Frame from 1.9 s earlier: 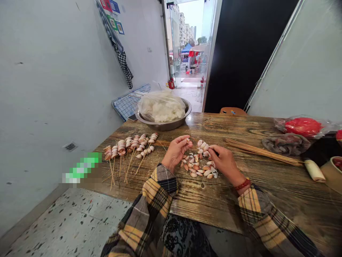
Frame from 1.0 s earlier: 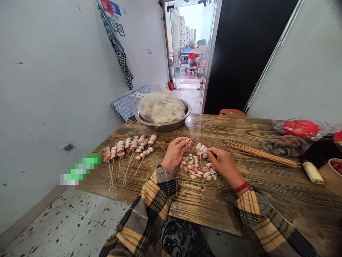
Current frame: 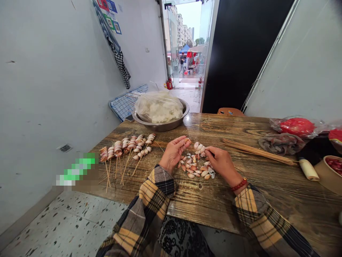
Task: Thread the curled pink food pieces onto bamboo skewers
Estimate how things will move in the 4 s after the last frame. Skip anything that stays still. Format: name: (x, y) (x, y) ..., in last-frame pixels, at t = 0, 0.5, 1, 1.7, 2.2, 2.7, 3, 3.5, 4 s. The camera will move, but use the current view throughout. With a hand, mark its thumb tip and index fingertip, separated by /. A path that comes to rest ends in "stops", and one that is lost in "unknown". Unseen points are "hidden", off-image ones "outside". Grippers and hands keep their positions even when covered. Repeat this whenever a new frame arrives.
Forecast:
bamboo skewer with pink pieces: (200, 149) (200, 149) (202, 147) (201, 146) (202, 144) (207, 142) (203, 144) (201, 145) (198, 145)
curled pink food piece: (188, 141) (187, 140) (192, 145) (198, 140) (198, 139) (204, 136) (199, 140) (196, 142) (194, 142)
left hand: (186, 140)/(186, 138) (187, 141)/(185, 137) (191, 144)/(189, 142) (208, 153)/(205, 149) (207, 154)/(204, 150) (205, 151)/(202, 148) (204, 150)/(202, 146) (204, 148)/(206, 153) (201, 149)/(201, 150)

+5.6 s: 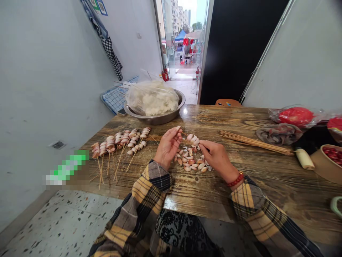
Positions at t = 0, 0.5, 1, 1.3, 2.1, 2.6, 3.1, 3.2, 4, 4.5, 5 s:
bamboo skewer with pink pieces: (194, 141) (194, 140) (194, 141) (194, 140) (193, 141) (193, 141) (193, 138) (197, 136) (202, 131) (199, 134) (199, 133)
curled pink food piece: (178, 128) (178, 128) (179, 129) (179, 129) (181, 133) (183, 134) (187, 133) (192, 130) (196, 126) (193, 129) (194, 128)
left hand: (178, 130)/(178, 128) (177, 130)/(177, 129) (179, 130)/(178, 130) (177, 128)/(182, 130) (179, 129)/(183, 134) (179, 130)/(185, 134) (181, 128)/(190, 134) (180, 129)/(186, 133) (188, 153)/(186, 154) (186, 153)/(186, 154) (183, 152)/(186, 152)
right hand: (200, 146)/(196, 149) (200, 146)/(196, 150) (200, 146)/(197, 152) (200, 146)/(196, 150) (198, 147)/(194, 152) (198, 147)/(196, 152) (199, 144)/(195, 147) (202, 142)/(199, 143) (208, 139)/(204, 140) (205, 140)/(202, 142) (205, 140)/(201, 142)

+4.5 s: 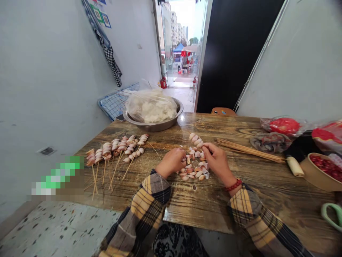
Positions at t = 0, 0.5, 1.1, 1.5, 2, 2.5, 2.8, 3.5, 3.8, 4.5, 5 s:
bamboo skewer with pink pieces: (197, 141) (197, 141) (196, 142) (195, 142) (190, 148) stops
curled pink food piece: hidden (183, 153) (182, 147) (180, 140) (177, 137) (178, 136) (180, 138) stops
left hand: (184, 160)/(184, 161) (181, 159)/(184, 159) (185, 149)/(185, 147) (181, 141)/(182, 141) (176, 138)/(179, 136) (178, 140)/(179, 135) (178, 139)/(179, 136) (179, 139)/(180, 136) (181, 140)/(182, 137) (178, 137)/(182, 140) (180, 139)/(184, 141)
right hand: (203, 147)/(200, 149) (203, 147)/(199, 149) (202, 149)/(198, 149) (201, 149)/(197, 149) (198, 153)/(194, 155) (198, 154)/(194, 155) (198, 153)/(194, 156) (199, 153)/(195, 155) (199, 153)/(196, 156) (198, 152)/(195, 156) (197, 154)/(194, 159)

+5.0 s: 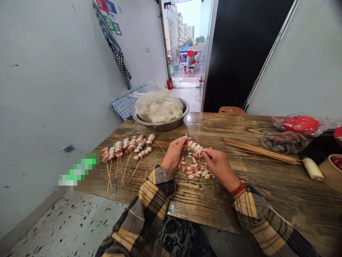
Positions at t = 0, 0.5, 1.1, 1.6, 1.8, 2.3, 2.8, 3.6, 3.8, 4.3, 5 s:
bamboo skewer with pink pieces: (195, 147) (192, 145) (194, 145) (194, 145) (194, 145) (190, 143) (188, 139) (188, 139) (188, 140) (189, 141) (194, 142)
curled pink food piece: (185, 138) (180, 136) (184, 137) (187, 139) (188, 137) (180, 135) (181, 133) (182, 134) (182, 133) (181, 135) (183, 131)
right hand: (203, 153)/(200, 158) (200, 152)/(197, 155) (202, 152)/(199, 153) (201, 153)/(199, 158) (201, 152)/(198, 156) (199, 151)/(194, 152) (199, 151)/(194, 150) (200, 153)/(194, 148) (199, 152)/(194, 149) (198, 153)/(193, 150) (199, 150)/(191, 148)

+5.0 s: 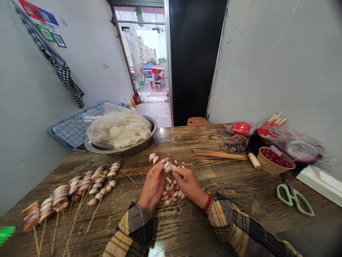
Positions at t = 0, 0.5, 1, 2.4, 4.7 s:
left hand: (163, 163)/(167, 160) (155, 161)/(158, 159) (157, 161)/(160, 159) (155, 159)/(154, 155) (149, 163)/(153, 159)
right hand: (172, 173)/(164, 173) (172, 176)/(165, 175) (172, 175)/(164, 175) (171, 175)/(166, 172) (73, 246)/(79, 241)

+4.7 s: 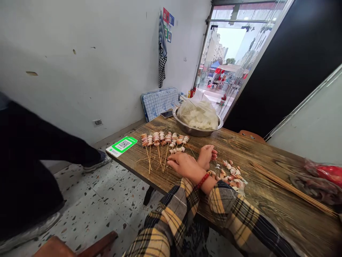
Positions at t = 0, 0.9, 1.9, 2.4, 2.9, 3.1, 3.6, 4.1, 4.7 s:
pile of pink food pieces: (230, 176) (230, 176) (230, 176) (230, 176) (230, 176) (230, 176) (230, 176) (233, 166) (234, 168)
left hand: (215, 144)/(216, 143) (218, 144)/(219, 143) (217, 145)/(217, 145) (216, 144)/(217, 143) (212, 141)/(212, 141) (209, 140)/(210, 139) (208, 139)/(208, 138) (210, 140)/(210, 139) (213, 142)/(213, 141)
right hand: (169, 162)/(168, 162) (180, 154)/(175, 155) unknown

